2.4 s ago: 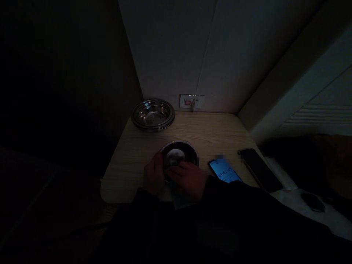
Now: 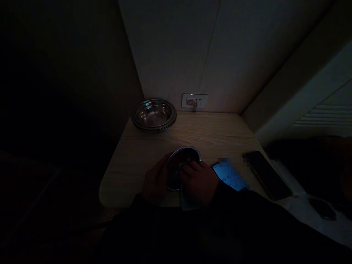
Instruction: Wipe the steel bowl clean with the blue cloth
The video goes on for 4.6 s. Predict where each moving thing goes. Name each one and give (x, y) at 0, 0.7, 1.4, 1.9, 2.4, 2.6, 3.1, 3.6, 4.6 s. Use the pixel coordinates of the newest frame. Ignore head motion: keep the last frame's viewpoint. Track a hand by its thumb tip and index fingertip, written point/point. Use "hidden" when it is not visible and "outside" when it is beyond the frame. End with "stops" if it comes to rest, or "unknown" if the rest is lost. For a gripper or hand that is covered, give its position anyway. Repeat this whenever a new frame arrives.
blue cloth: (186, 195) (181, 191) (183, 192) (181, 194) (177, 177) (180, 176) (175, 179) (176, 179) (179, 190)
left hand: (165, 166)/(171, 154) (159, 161)/(165, 151) (162, 153)/(168, 150) (161, 155)/(170, 159) (160, 156)/(170, 163) (160, 156)/(170, 162) (160, 157)/(169, 165) stops
right hand: (179, 180)/(177, 176) (175, 175)/(174, 174) (181, 186)/(175, 177) (178, 179)/(172, 174) (177, 166)/(171, 159) (182, 168)/(180, 164) (176, 170)/(169, 161) (172, 170)/(168, 166) (173, 181)/(172, 181)

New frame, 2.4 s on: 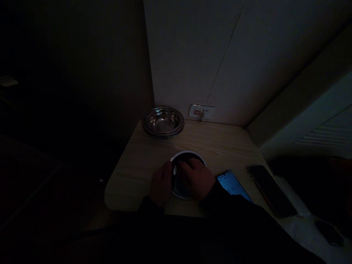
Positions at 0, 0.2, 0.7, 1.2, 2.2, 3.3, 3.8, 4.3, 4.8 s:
blue cloth: (183, 184) (186, 183) (181, 186) (182, 186) (184, 198) (188, 202) (188, 197) (194, 192) (198, 179)
right hand: (184, 173)/(178, 165) (189, 176)/(187, 171) (182, 177)/(176, 167) (179, 177)/(174, 172) (179, 188)/(178, 188) (186, 206)/(178, 188) (186, 207)/(179, 183) (190, 209)/(183, 188) (197, 198)/(192, 192)

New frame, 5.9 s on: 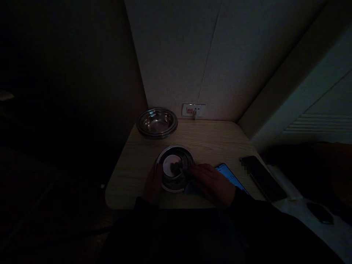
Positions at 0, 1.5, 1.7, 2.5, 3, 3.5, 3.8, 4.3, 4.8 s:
small steel bowl: (175, 169) (181, 169) (180, 169) (179, 164) (180, 171) (182, 171) (182, 171) (184, 165) (182, 171)
blue cloth: (188, 181) (174, 199) (176, 200) (173, 196) (183, 206) (185, 205) (190, 202) (181, 195) (186, 200)
left hand: (160, 162)/(164, 154) (167, 168)/(169, 157) (166, 167)/(169, 157) (167, 169)/(164, 156) (163, 167)/(168, 161) (163, 166)/(169, 160) (163, 166)/(170, 161) (173, 170)/(169, 155) (165, 168)/(168, 161)
right hand: (194, 181)/(187, 170) (174, 189)/(171, 182) (178, 193)/(172, 182) (171, 189)/(167, 178) (178, 197)/(172, 187) (180, 194)/(174, 183) (183, 189)/(178, 182) (178, 188)/(174, 176) (181, 187)/(182, 182)

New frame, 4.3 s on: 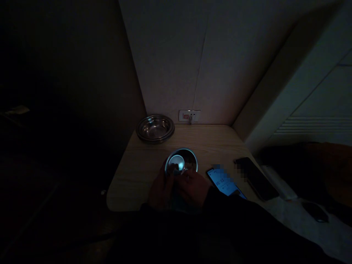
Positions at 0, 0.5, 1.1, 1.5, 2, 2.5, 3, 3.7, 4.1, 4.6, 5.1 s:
blue cloth: (178, 197) (183, 201) (183, 186) (184, 190) (180, 186) (174, 205) (207, 183) (212, 195) (187, 167) (173, 181) (173, 179)
left hand: (171, 173)/(167, 159) (163, 171)/(166, 165) (164, 170)/(170, 168) (164, 170)/(168, 167) (165, 171)/(168, 167) (164, 170)/(170, 169) (164, 169)/(169, 167) (162, 168)/(168, 166) (163, 168)/(169, 166) (162, 169)/(168, 171) (162, 169)/(168, 170)
right hand: (176, 190)/(172, 179) (178, 189)/(179, 184) (182, 174)/(177, 167) (181, 175)/(180, 174) (180, 172)/(177, 166) (173, 201)/(167, 184) (201, 169)/(199, 163) (211, 183)/(203, 168) (193, 173)/(185, 168) (171, 191)/(164, 182) (171, 192)/(164, 182)

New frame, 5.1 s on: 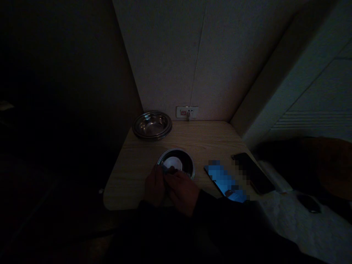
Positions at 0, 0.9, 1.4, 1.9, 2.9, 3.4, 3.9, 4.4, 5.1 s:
small steel bowl: (176, 168) (171, 168) (172, 167) (173, 170) (175, 178) (170, 176) (167, 175) (165, 175) (173, 178)
blue cloth: (170, 176) (172, 165) (165, 166) (157, 167) (157, 168) (151, 171) (165, 176) (180, 179) (166, 168)
left hand: (159, 167)/(165, 167) (157, 164)/(161, 160) (154, 163)/(161, 160) unknown
right hand: (168, 189)/(161, 179) (172, 164)/(170, 163) (165, 161)/(163, 157) (158, 175)/(150, 165) (158, 176)/(149, 168) (154, 183)/(142, 179) (153, 203)/(141, 198) (168, 206)/(159, 200) (161, 177)/(155, 174)

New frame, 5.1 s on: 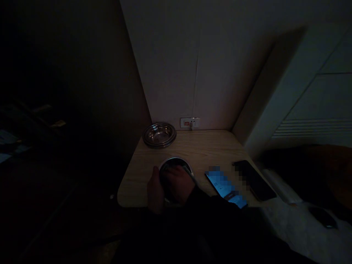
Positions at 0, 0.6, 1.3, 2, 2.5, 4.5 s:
small steel bowl: (175, 178) (177, 177) (181, 180) (179, 180) (178, 175) (165, 182)
blue cloth: (170, 170) (172, 189) (174, 169) (179, 187) (172, 200) (201, 182)
left hand: (158, 166)/(167, 172) (159, 171)/(168, 175) (162, 172)/(170, 172) (160, 169)/(169, 173) (159, 168)/(168, 171) (207, 193)/(196, 173)
right hand: (166, 178)/(160, 175) (169, 174)/(164, 170) (176, 166)/(170, 160) (184, 179)/(178, 171) (171, 191)/(165, 188) (206, 175)/(202, 164)

